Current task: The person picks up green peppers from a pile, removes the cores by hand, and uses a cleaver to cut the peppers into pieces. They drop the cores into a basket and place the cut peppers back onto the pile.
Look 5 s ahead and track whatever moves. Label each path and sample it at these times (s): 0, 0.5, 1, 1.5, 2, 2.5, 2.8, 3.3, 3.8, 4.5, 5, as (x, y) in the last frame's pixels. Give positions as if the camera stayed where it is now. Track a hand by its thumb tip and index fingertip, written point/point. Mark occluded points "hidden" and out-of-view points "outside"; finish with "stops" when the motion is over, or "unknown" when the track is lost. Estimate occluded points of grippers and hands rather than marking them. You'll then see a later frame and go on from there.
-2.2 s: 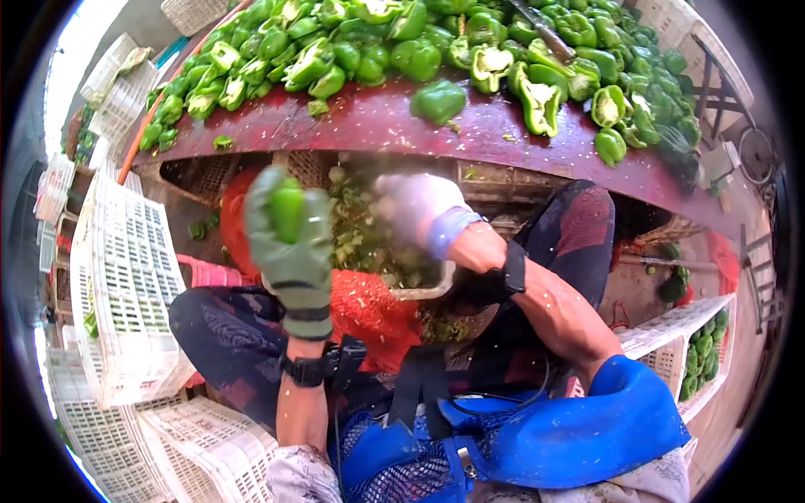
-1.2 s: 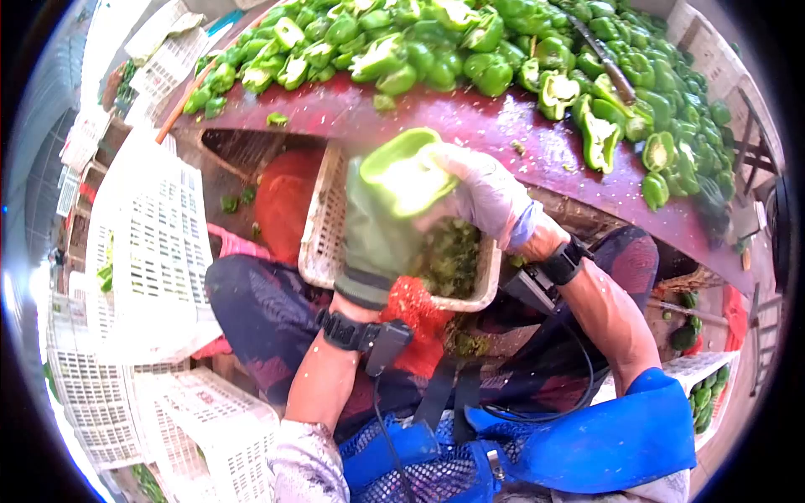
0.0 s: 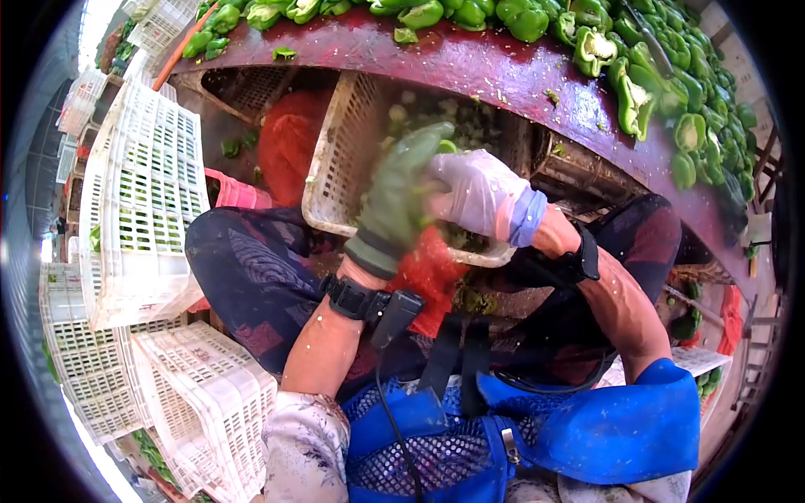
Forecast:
green pepper half: (440, 153) (414, 177) (415, 194) (79, 245) hidden hidden hidden hidden hidden hidden hidden
long green pepper half: (633, 103) (633, 103) (633, 103) (633, 103) (630, 87) (473, 136) (439, 145) (424, 194) (411, 194) (392, 193) hidden
left hand: (443, 162)/(443, 128) (404, 144)/(411, 120) (448, 143)/(441, 110) (71, 234)/(62, 222) (370, 83)/(380, 60) (438, 83)/(499, 83) (438, 138)/(444, 108) (441, 176)/(450, 142) (437, 180)/(432, 164) (338, 161)/(378, 132) (142, 376)/(129, 369)
right hand: (433, 201)/(430, 182) (456, 113)/(448, 117) (448, 162)/(454, 155) (532, 125)/(532, 119) (621, 106)/(639, 95) (504, 169)/(495, 109) (440, 196)/(447, 177) (427, 212)/(446, 200) (424, 196)/(433, 173) (472, 148)/(473, 128) (469, 162)/(465, 141)

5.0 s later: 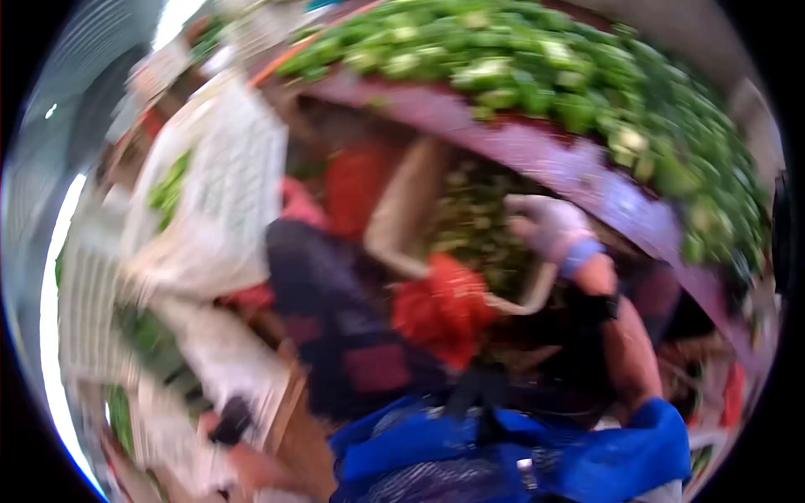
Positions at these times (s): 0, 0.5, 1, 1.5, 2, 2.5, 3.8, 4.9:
round green pepper half: (575, 113) (568, 103) (568, 155) (604, 148) stops
green pepper half: hidden hidden (560, 122) (549, 132) (493, 174) (491, 225) (513, 212) (291, 241)
left hand: (170, 324)/(156, 315) (382, 168)/(385, 145) (551, 116)/(543, 109) (562, 125)/(559, 117) (501, 173)/(504, 149) (484, 176)/(503, 178) (511, 201)/(518, 175) (286, 255)/(274, 221)
right hand: (519, 220)/(518, 204) (567, 115)/(587, 95) (571, 168)/(572, 134) (598, 148)/(593, 114) (507, 187)/(500, 134) (507, 211)/(498, 159) (499, 226)/(497, 206) (496, 248)/(489, 229)

